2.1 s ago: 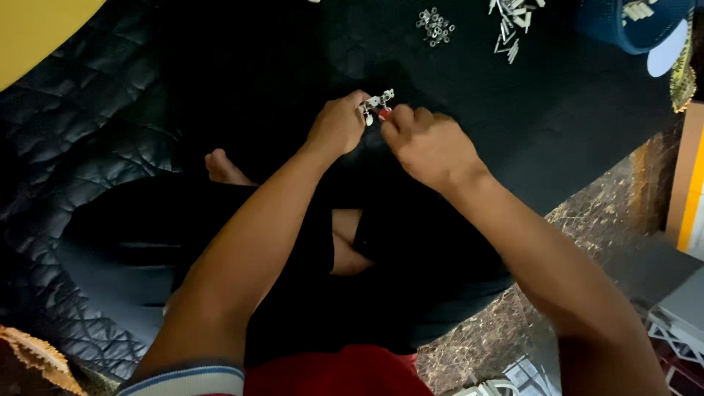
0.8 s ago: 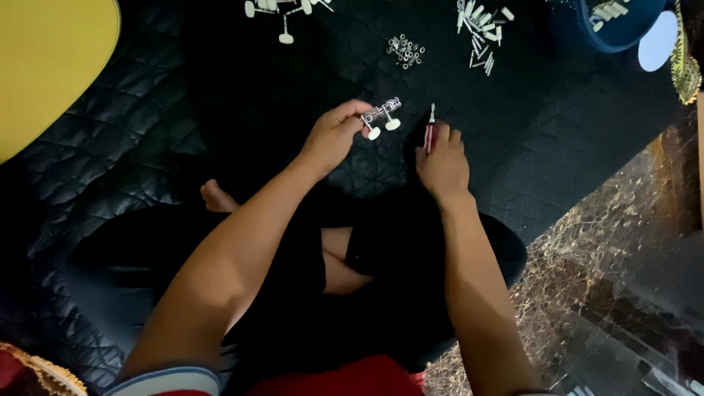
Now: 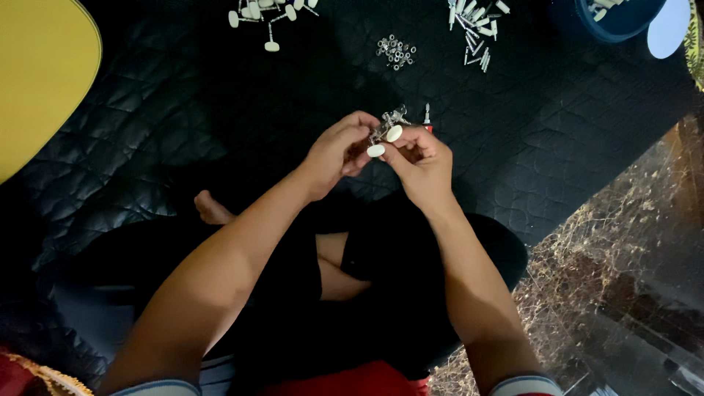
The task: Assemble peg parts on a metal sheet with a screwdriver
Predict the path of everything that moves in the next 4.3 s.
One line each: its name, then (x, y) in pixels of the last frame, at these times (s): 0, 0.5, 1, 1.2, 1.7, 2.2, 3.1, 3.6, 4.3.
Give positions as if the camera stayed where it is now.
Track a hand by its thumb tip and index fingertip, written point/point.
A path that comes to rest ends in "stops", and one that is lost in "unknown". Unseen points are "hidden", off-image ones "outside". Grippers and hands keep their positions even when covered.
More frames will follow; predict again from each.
metal tuner plate with white pegs: (384, 130) (389, 128) (391, 132) (399, 133) (405, 133) (381, 115) (348, 120) stops
red and white screwdriver: (428, 126) (428, 126) (428, 126) (428, 126) (428, 126) (423, 134) (365, 150) stops
left hand: (365, 131)/(382, 125) (373, 132)/(388, 126) (377, 135)/(392, 125) (383, 139)/(402, 126) (384, 144)/(399, 128) (361, 132)/(375, 111) (333, 133)/(345, 118) (335, 133)/(347, 118) (331, 129)/(345, 112)
right hand: (377, 147)/(388, 136) (384, 147)/(386, 140) (386, 149)/(388, 143) (397, 150)/(391, 141) (394, 148)/(400, 148) (413, 161)/(429, 137) (369, 163)/(366, 145) (372, 163)/(366, 147) (358, 174)/(371, 150)

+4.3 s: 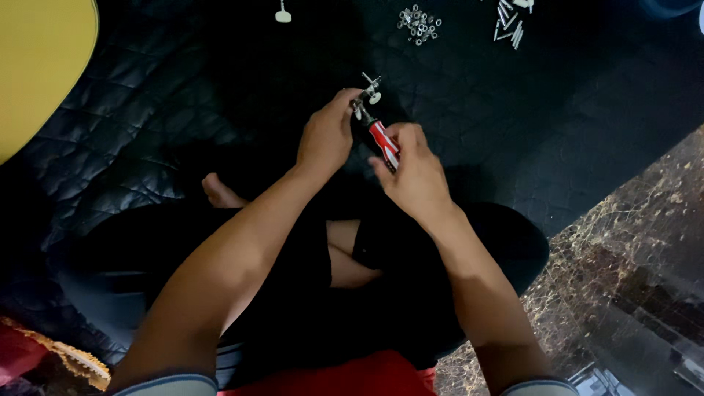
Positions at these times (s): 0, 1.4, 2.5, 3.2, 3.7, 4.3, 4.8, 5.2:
metal tuner plate with white pegs: (365, 96) (365, 87) (360, 79) (406, 97) (421, 93) (391, 73) (396, 66) (395, 67)
red and white screwdriver: (382, 139) (392, 130) (393, 118) (423, 128) (441, 135) (437, 108) (456, 86) (457, 86)
left hand: (347, 109)/(362, 91) (349, 102)/(363, 79) (339, 93)/(351, 72) (377, 115)/(396, 96) (386, 118)/(394, 108) (368, 106)/(374, 100) stops
right hand: (375, 159)/(389, 134) (389, 140)/(395, 124) (392, 128)/(396, 115) (425, 109)/(436, 74) (441, 97)/(452, 74) (426, 128)/(442, 93) (433, 129)/(455, 92) (426, 129)/(452, 94)

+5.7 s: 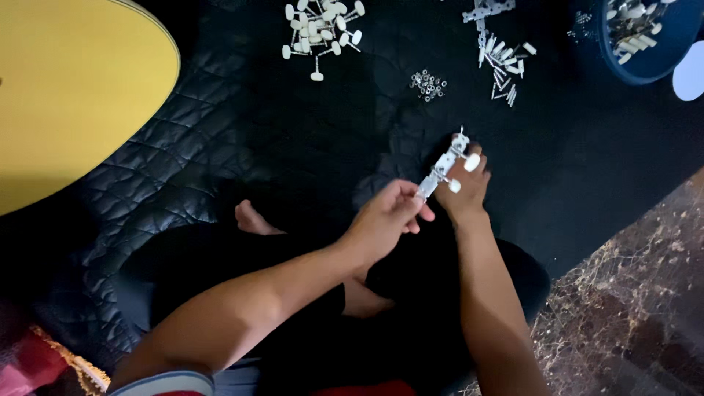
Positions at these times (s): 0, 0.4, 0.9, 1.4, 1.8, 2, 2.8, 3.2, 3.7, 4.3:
metal tuner plate with white pegs: (442, 167) (416, 138) (379, 79) (407, 94) (445, 153) (456, 171) (450, 169) (449, 167) (455, 178) (451, 183)
tuning peg with white knob: (317, 74) (317, 74) (325, 91) (434, 167) (426, 179) (423, 179) (413, 180) (412, 181) (410, 185) (405, 187)
left hand: (418, 198)/(422, 193) (401, 172)/(404, 162) (362, 128)/(368, 115) (375, 140)/(387, 128) (408, 169)/(417, 158) (419, 175)/(431, 166) (411, 175)/(423, 166) (411, 175)/(426, 163) (410, 183)/(429, 168) (407, 185)/(427, 173)
right hand: (434, 171)/(457, 144) (343, 157)/(340, 125) (319, 108)/(320, 102) (427, 171)/(434, 160) (427, 187)/(439, 177) (425, 186)/(437, 181) (415, 181)/(423, 178) (414, 182)/(421, 175) (415, 186)/(422, 180) (409, 190)/(416, 183)

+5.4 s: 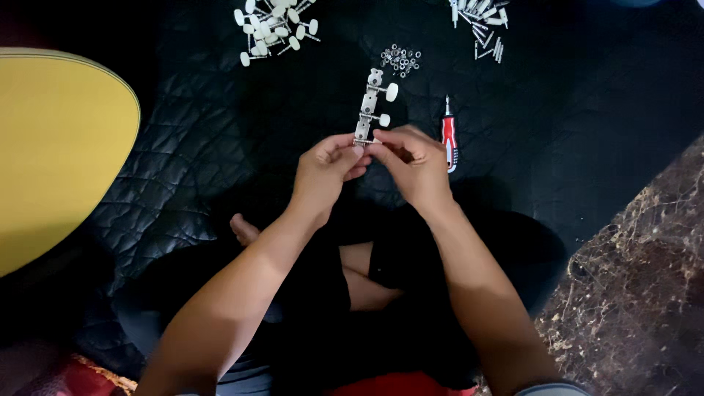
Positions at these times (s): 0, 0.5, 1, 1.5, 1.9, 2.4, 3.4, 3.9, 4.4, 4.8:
metal tuner plate with white pegs: (367, 107) (368, 106) (374, 109) (377, 107) (366, 117) (369, 109) (378, 112) (376, 126) (374, 124) (389, 126)
tuning peg with white knob: (372, 142) (371, 142) (371, 145) (367, 149) (366, 150) (370, 145) (375, 154) (371, 163) (367, 161) (379, 164)
left hand: (358, 149)/(361, 138) (358, 150)/(362, 138) (357, 148)/(361, 135) (356, 151)/(360, 138) (358, 143)/(362, 141) (355, 142)/(360, 138) (361, 141)/(376, 133) (365, 145)/(379, 139) stops
right hand: (366, 146)/(373, 132) (373, 149)/(370, 134) (371, 151)/(364, 138) (370, 152)/(358, 139) (371, 149)/(357, 141) (367, 153)/(364, 133) (384, 149)/(383, 132) (427, 126)/(427, 116) (529, 71)/(529, 54) (490, 71)/(493, 63)

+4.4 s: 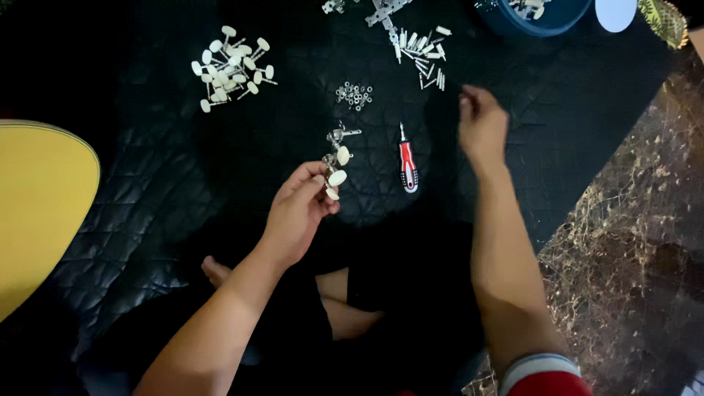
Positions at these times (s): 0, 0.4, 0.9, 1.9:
metal tuner plate with white pegs: (333, 157) (348, 158) (360, 164) (347, 160)
tuning peg with white knob: (331, 192) (343, 193) (351, 194) (348, 197)
small metal string post: (443, 81) (443, 81) (439, 81) (367, 189)
left hand: (321, 179)/(335, 171) (327, 182)/(339, 174) (333, 189)/(343, 175) (323, 191)/(334, 175)
right hand: (467, 98)/(465, 83) (437, 97)/(437, 90) (442, 90)/(444, 83) (394, 170)/(394, 168)

